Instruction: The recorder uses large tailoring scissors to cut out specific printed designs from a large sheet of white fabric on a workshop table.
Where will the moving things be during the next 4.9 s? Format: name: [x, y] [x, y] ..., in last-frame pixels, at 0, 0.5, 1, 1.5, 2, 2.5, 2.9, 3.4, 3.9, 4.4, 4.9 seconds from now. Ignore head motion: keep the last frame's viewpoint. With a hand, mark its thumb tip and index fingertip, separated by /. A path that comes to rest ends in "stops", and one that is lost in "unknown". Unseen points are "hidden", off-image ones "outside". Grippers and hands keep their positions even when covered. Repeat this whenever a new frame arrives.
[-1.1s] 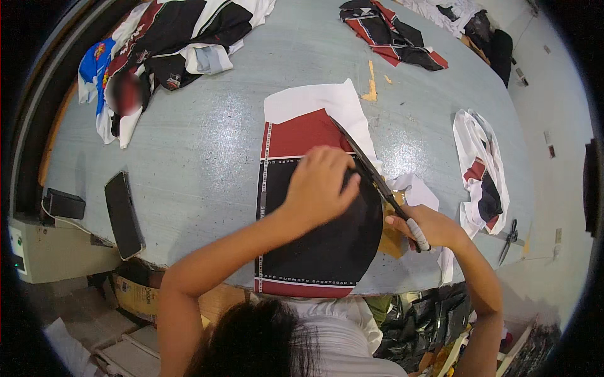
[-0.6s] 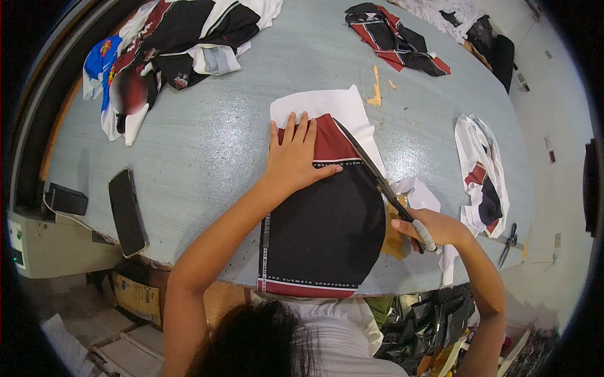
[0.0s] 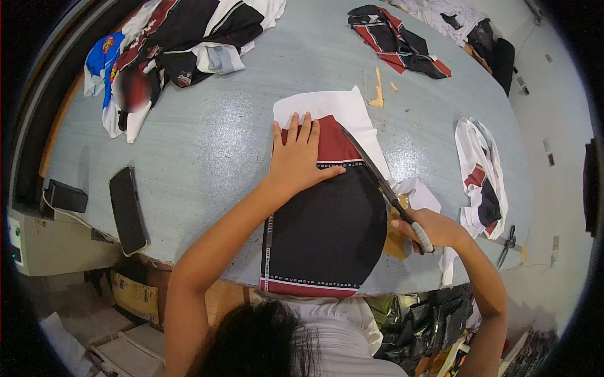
large black tailoring scissors: [386, 190] [378, 182] [376, 183] [371, 177] [392, 211] [388, 268] [380, 275] [392, 260] [383, 248] stops
black and red printed fabric panel: [321, 212] [321, 212] [321, 212] [321, 212] [309, 214] [322, 191] [270, 176] [252, 175] [246, 184] stops
white fabric offcut strip: [372, 146] [372, 146] [372, 146] [372, 146] [385, 143] [419, 176] [407, 169] [393, 180] [386, 182] stops
right hand: [393, 221]/[408, 231] [379, 212]/[393, 221] [379, 213]/[392, 218] [372, 209]/[388, 220] [397, 236]/[387, 253] [390, 302]/[369, 313] [382, 315]/[369, 325] [398, 299]/[402, 301] [392, 288]/[398, 294] [387, 287]/[400, 290] [383, 285]/[398, 289]

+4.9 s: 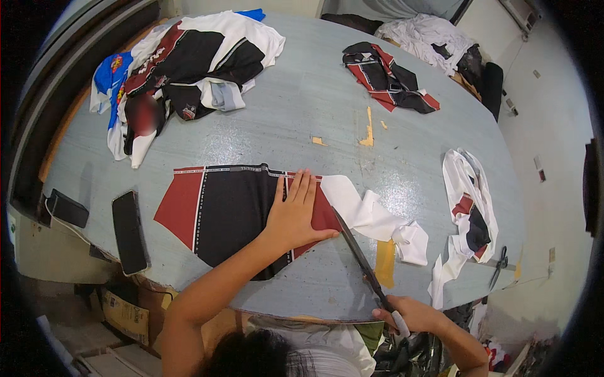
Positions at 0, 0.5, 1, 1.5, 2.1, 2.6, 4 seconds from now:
large black tailoring scissors: [370, 274] [365, 267] [360, 253] [363, 259] [353, 239] [350, 238] [379, 326]
right hand: [373, 312]/[389, 316] [367, 303]/[383, 306] [360, 292]/[381, 295] [365, 290]/[382, 295] [351, 281]/[376, 283] [353, 273]/[369, 279] [376, 325]/[360, 332]

